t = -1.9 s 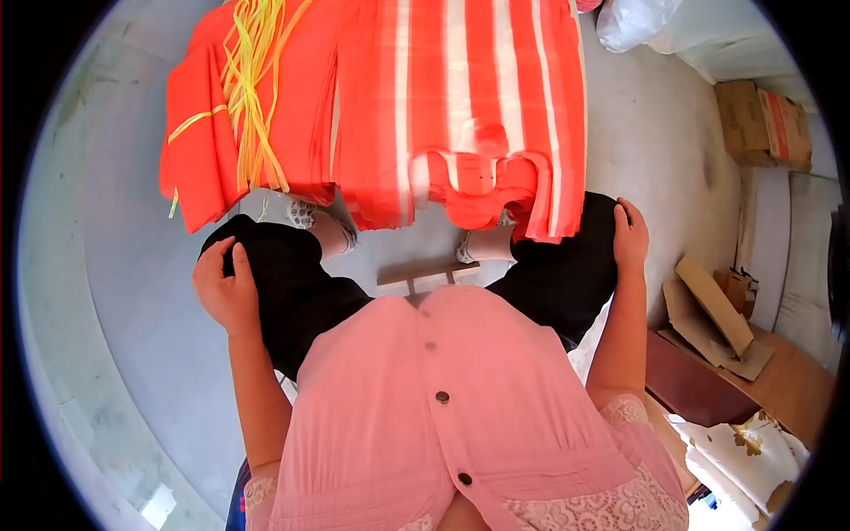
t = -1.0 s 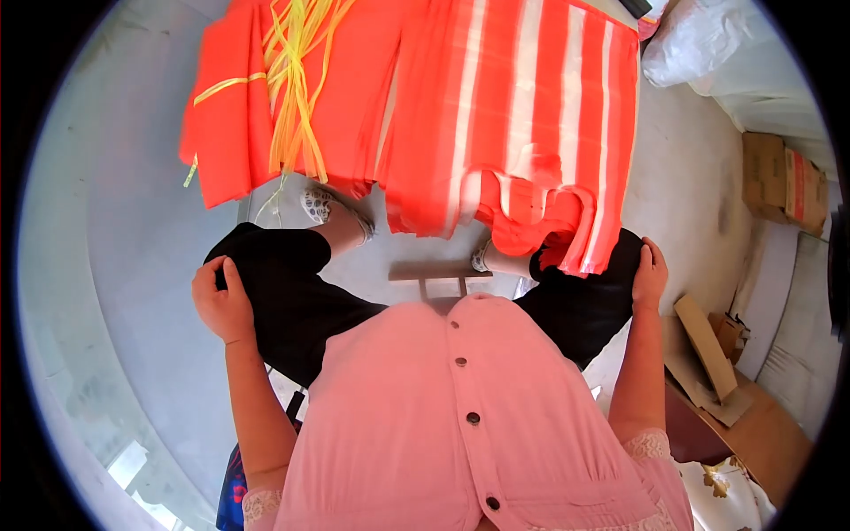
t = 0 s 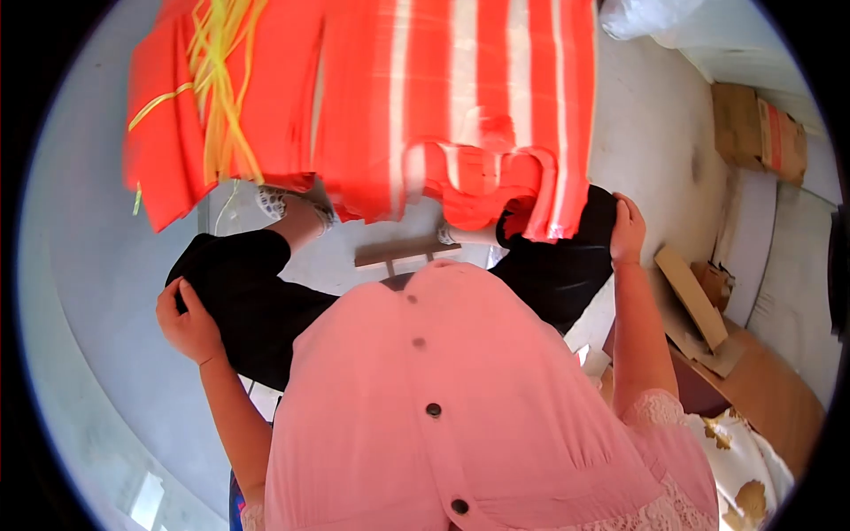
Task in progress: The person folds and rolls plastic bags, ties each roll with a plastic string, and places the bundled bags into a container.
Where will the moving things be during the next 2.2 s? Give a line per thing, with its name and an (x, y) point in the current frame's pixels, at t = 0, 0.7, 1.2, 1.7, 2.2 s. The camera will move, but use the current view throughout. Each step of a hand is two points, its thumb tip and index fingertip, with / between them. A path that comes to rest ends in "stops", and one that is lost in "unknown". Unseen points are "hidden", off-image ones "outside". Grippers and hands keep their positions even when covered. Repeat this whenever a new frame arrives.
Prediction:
left hand: (182, 282)/(180, 279) (181, 286)/(176, 283) (217, 285)/(204, 278) (306, 307)/(292, 302) (276, 299)/(274, 303)

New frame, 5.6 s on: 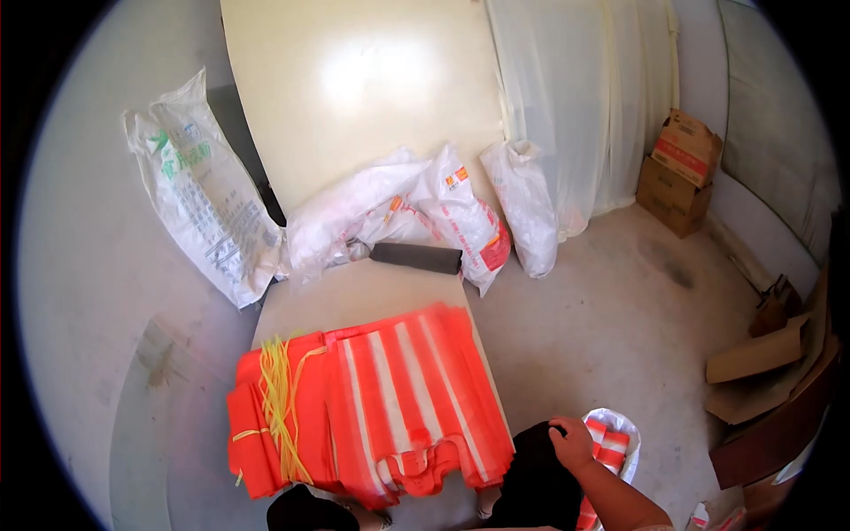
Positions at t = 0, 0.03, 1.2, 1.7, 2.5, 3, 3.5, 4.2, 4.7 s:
left hand: outside/(336, 526) outside/(336, 526) (291, 497)/(273, 485) (303, 493)/(283, 480) (300, 499)/(279, 486) (304, 499)/(284, 484) (304, 501)/(284, 487) (278, 521)/(263, 510) (320, 498)/(306, 478)
right hand: (552, 431)/(553, 424) (552, 431)/(553, 424) (541, 428)/(541, 420) (545, 426)/(544, 419) (542, 426)/(550, 420) (543, 418)/(549, 415) (503, 429)/(502, 419) (414, 438)/(417, 429) (410, 433)/(415, 433)

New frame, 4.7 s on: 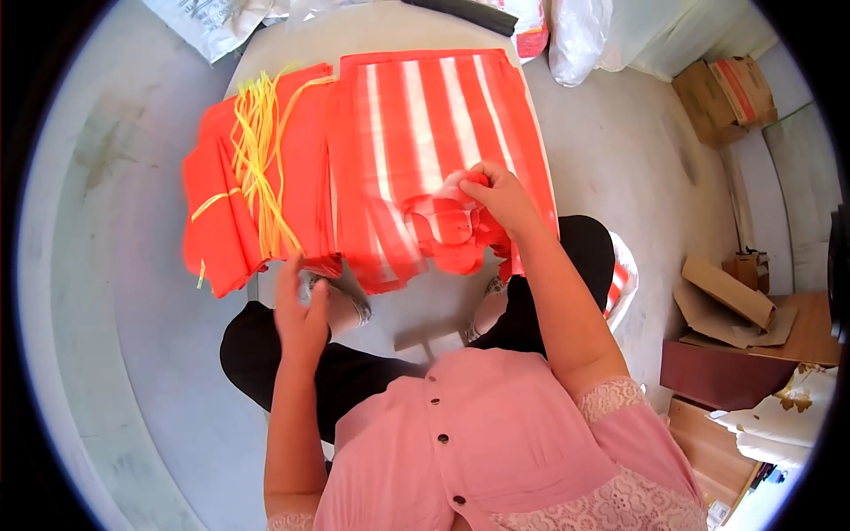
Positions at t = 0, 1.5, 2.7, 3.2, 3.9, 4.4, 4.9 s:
red and white striped plastic bags: (433, 146) (438, 155) (434, 146) (439, 143) (446, 143) (453, 139) (457, 145)
left hand: (320, 283)/(300, 251) (377, 261)/(345, 227) (392, 199)/(385, 176) (431, 214)/(454, 200) (442, 206)/(447, 208) (429, 185)/(437, 193) (443, 210)/(451, 201)
right hand: (462, 183)/(467, 184) (423, 274)/(413, 260) (462, 186)/(463, 168) (470, 194)/(466, 176) (502, 183)/(496, 175) (552, 170)/(548, 157) (543, 229)/(541, 203)

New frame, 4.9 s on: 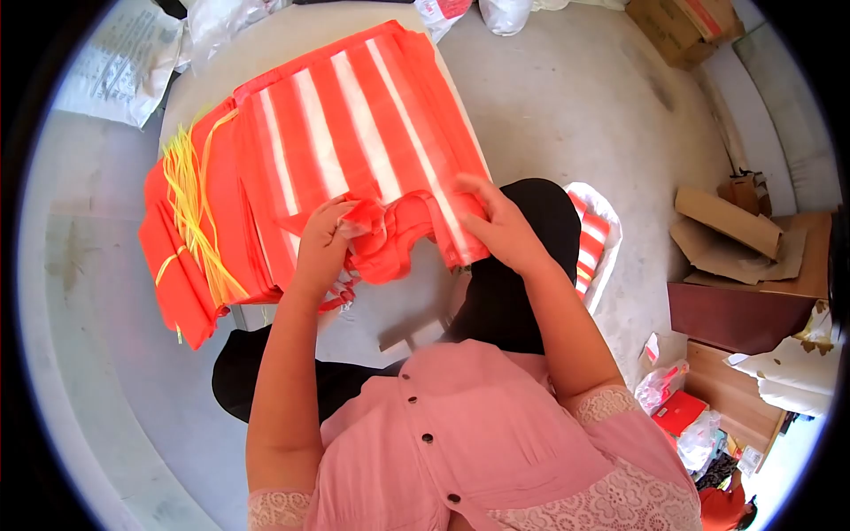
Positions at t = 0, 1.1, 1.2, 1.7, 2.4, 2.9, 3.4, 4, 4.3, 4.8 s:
red and white striped plastic bags: (356, 143) (337, 147) (337, 148) (335, 145) (336, 143) (335, 138) (330, 139) (334, 194) stops
left hand: (349, 222)/(358, 208) (357, 246)/(372, 221) (355, 247)/(372, 221) (358, 247)/(378, 222) (348, 194)/(345, 202) (344, 218)/(343, 196) (322, 224)/(325, 200) (305, 257)/(301, 262) (297, 247)/(296, 254) (293, 247)/(292, 252)
right hand: (463, 213)/(458, 182) (372, 188)/(359, 176) (372, 190)/(359, 177) (363, 191)/(345, 172) (389, 183)/(377, 175) (386, 205)/(367, 197) (386, 191)/(366, 181) (392, 218)/(394, 216) (378, 198)/(384, 197) (432, 184)/(427, 172)

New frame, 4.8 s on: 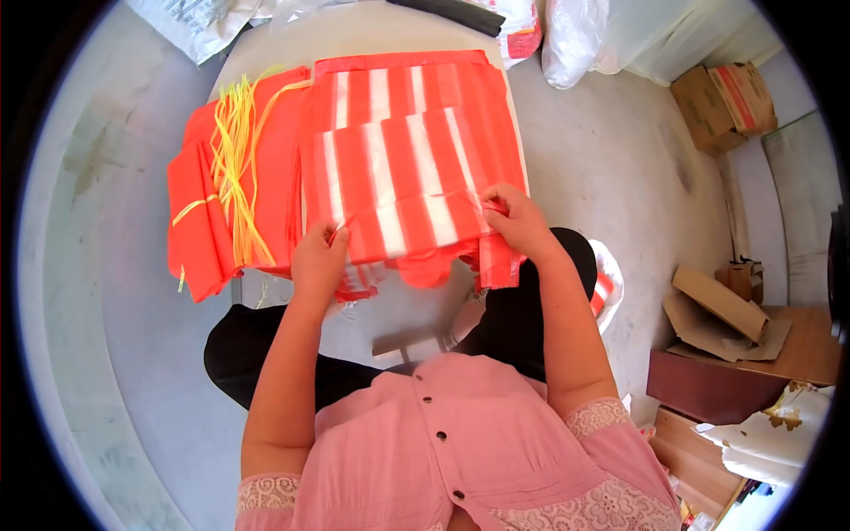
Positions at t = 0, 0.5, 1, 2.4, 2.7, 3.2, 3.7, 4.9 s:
red and white striped plastic bags: (401, 189) (401, 192) (418, 212) (423, 192) (421, 188) (418, 186) (416, 181) (408, 237)
left hand: (342, 229)/(337, 234) (344, 265)/(344, 239) (334, 239)/(333, 241) (369, 244)/(376, 204) (359, 232)/(371, 198) (364, 200)/(371, 164) (361, 206)/(374, 178) (390, 294)/(398, 279)
right hand: (487, 210)/(484, 198) (487, 236)/(472, 205) (512, 218)/(505, 209) (476, 232)/(464, 195) (489, 221)/(470, 190) (476, 178)/(466, 149) (478, 188)/(458, 165) (406, 220)/(399, 182)

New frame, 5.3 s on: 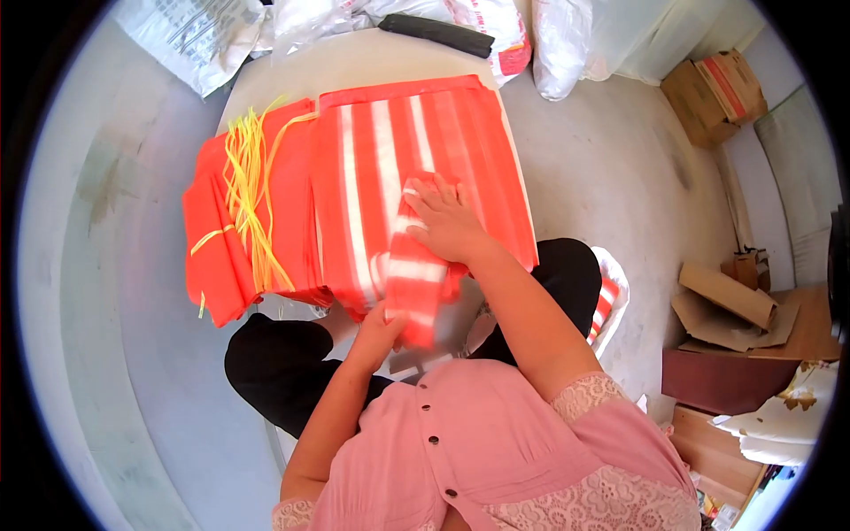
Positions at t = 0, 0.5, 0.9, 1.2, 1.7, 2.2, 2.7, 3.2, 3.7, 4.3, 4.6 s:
red and white striped plastic bags: (421, 258) (422, 263) (443, 272) (443, 274) (447, 276) (435, 264) (434, 239) (432, 234) (434, 234) (439, 235) (441, 234)
yellow plastic string: hidden hidden hidden hidden (273, 254) (355, 214) (382, 218) (390, 240) (467, 215) (435, 204) (428, 214)
left hand: (407, 314)/(410, 307) (411, 321)/(413, 317) (451, 331)/(445, 322) (390, 312)/(365, 295) (328, 294)/(293, 283) (395, 295)/(425, 296) (428, 251)/(409, 228) (427, 251)/(414, 233) (425, 247)/(408, 222) (424, 242)/(423, 222) (426, 239)/(433, 220)
right hand: (412, 230)/(412, 195) (427, 255)/(439, 212) (444, 318)/(472, 269) (448, 322)/(475, 266) (456, 327)/(476, 273) (443, 307)/(459, 262) (496, 270)/(493, 247) (520, 226)/(518, 218) (489, 212)/(494, 214) (459, 205)/(444, 206) (423, 229)/(414, 220)

